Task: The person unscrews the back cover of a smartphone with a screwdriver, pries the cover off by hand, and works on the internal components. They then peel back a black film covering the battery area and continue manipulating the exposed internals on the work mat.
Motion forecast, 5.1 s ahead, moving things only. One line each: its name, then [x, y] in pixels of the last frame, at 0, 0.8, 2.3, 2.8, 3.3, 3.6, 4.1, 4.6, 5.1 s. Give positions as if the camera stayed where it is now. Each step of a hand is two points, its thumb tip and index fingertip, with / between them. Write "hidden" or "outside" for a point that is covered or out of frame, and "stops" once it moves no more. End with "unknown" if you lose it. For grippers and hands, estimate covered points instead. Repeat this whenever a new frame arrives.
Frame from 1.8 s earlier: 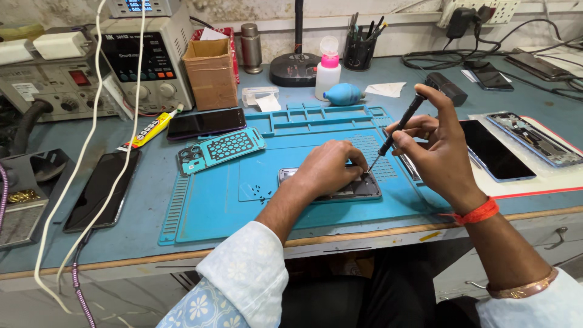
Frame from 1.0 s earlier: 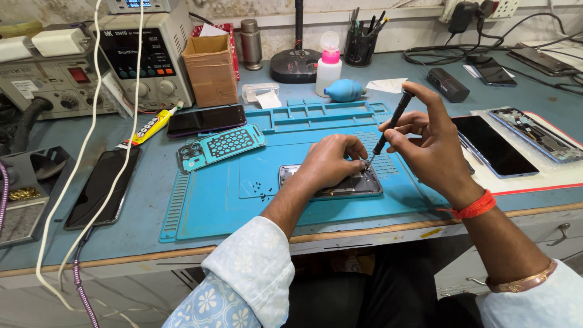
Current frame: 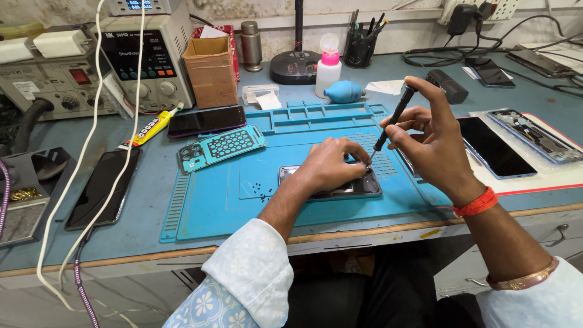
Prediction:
black precision screwdriver: [392, 123] [394, 122] [345, 170] [343, 170] [341, 170] [342, 168] [341, 168] [338, 169] [336, 171]
left hand: [362, 171]/[366, 164] [253, 188]/[254, 180] [309, 216]/[300, 144] stops
right hand: [390, 132]/[407, 80] [395, 129]/[419, 77] [335, 188]/[366, 143] [333, 186]/[363, 142] [332, 186]/[359, 140] [333, 185]/[362, 138] [331, 185]/[359, 139] [329, 186]/[355, 140] [329, 188]/[354, 143]

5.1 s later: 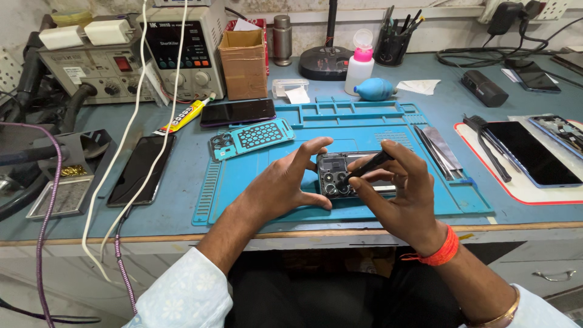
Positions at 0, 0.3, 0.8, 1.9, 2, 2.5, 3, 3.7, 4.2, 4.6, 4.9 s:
black precision screwdriver: [366, 168] [370, 165] [406, 131] hidden hidden [412, 147] stops
teal smartphone with exposed back: [363, 174] [364, 174] [369, 169] [363, 168] [364, 165] [337, 152] [323, 159] [365, 137] [364, 137] [376, 127] [384, 128]
left hand: [332, 212]/[329, 139] [333, 212]/[329, 140] [325, 200]/[327, 143] [297, 160]/[298, 127] [296, 160]/[295, 128] [284, 157]/[281, 130] [277, 154]/[276, 128] [359, 211]/[337, 177] [301, 202]/[270, 164] [314, 250]/[281, 194] [296, 209]/[263, 170]
right hand: [354, 185]/[385, 141] [357, 182]/[391, 136] [407, 141]/[406, 112] [365, 196]/[358, 147] [368, 198]/[359, 142] [343, 157]/[326, 148] [345, 171]/[317, 160] [374, 147]/[369, 124] [372, 148]/[368, 129] [386, 141]/[387, 121] [391, 140]/[396, 121]

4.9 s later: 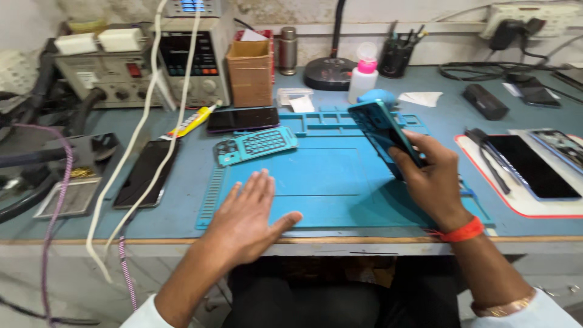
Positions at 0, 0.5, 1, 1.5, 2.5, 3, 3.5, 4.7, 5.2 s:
teal smartphone with exposed back: [386, 138] [392, 138] [375, 142] [343, 173] [346, 176] [344, 174] [347, 178] [344, 180] [344, 182]
left hand: [298, 216]/[266, 176] [310, 207]/[286, 169] [307, 200]/[276, 166] [325, 172]/[313, 146] [325, 182]/[315, 162] [323, 183]/[315, 163] [281, 140]/[271, 125] [259, 137]/[250, 112] [253, 145]/[250, 104]
right hand: [393, 150]/[398, 131] [400, 151]/[402, 134] [385, 157]/[387, 147] [362, 183]/[365, 168] [357, 185]/[367, 144] [357, 183]/[366, 145] [366, 185]/[374, 166] stops

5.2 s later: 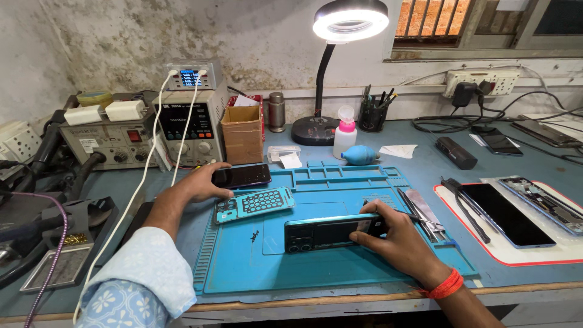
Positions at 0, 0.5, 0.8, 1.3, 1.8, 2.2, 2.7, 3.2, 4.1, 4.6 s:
teal smartphone with exposed back: [335, 233] [334, 233] [334, 232] [334, 229] [317, 189] [302, 192] [305, 194] [306, 195] [296, 191] [311, 195]
left hand: [245, 199]/[242, 160] [244, 188]/[239, 168] [240, 167]/[239, 157] [234, 197]/[244, 171] [325, 191]/[324, 178] [306, 184]/[306, 180] [309, 184]/[309, 181] [310, 185]/[310, 181] [290, 176]/[312, 170] [320, 168]/[282, 148]
right hand: [355, 239]/[363, 218] [351, 237]/[360, 218] [353, 238]/[362, 217] [353, 234]/[358, 212] [351, 146]/[341, 151] [332, 162]/[335, 155] [334, 156]/[343, 157] [337, 154]/[343, 153] [360, 185]/[357, 188] [345, 230]/[342, 223]

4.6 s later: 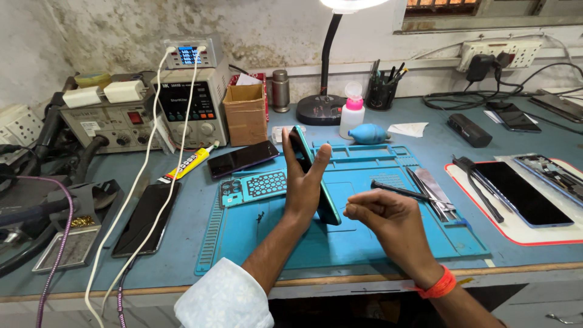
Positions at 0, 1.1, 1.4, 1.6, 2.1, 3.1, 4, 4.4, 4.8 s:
left hand: [326, 148]/[287, 128] [328, 153]/[275, 131] [333, 152]/[288, 127] [331, 153]/[289, 128] [329, 153]/[284, 131] [331, 152]/[291, 132] stops
right hand: [352, 211]/[349, 204] [352, 212]/[352, 204] [353, 211]/[354, 203] [353, 210]/[353, 203] [370, 201]/[370, 195] [344, 147]/[340, 142] [340, 148]/[338, 146] [339, 150]/[336, 144] [386, 189]/[389, 177]

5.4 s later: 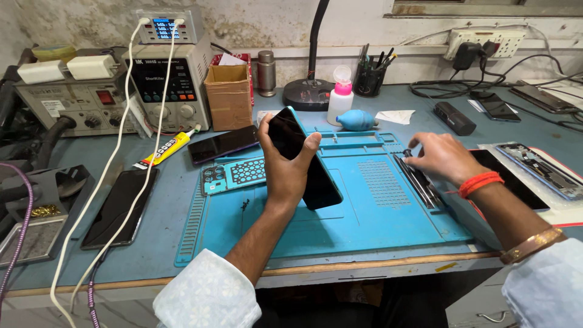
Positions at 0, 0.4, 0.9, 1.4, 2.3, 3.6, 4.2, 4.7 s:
teal smartphone with exposed back: [306, 159] [302, 160] [304, 160] [312, 163] [308, 160] [262, 146] [309, 164] [311, 164]
left hand: [317, 137]/[274, 117] [316, 137]/[267, 115] [332, 152]/[277, 108] [342, 159]/[294, 107] [338, 154]/[285, 105] [262, 119]/[213, 114] [316, 141]/[279, 116] [321, 142]/[284, 115]
right hand: [401, 161]/[409, 144] [336, 188]/[334, 179] [331, 200]/[335, 194] [336, 206]/[338, 200] [338, 199]/[331, 191] [306, 143]/[309, 145] [341, 203]/[334, 195] [341, 202]/[336, 199]

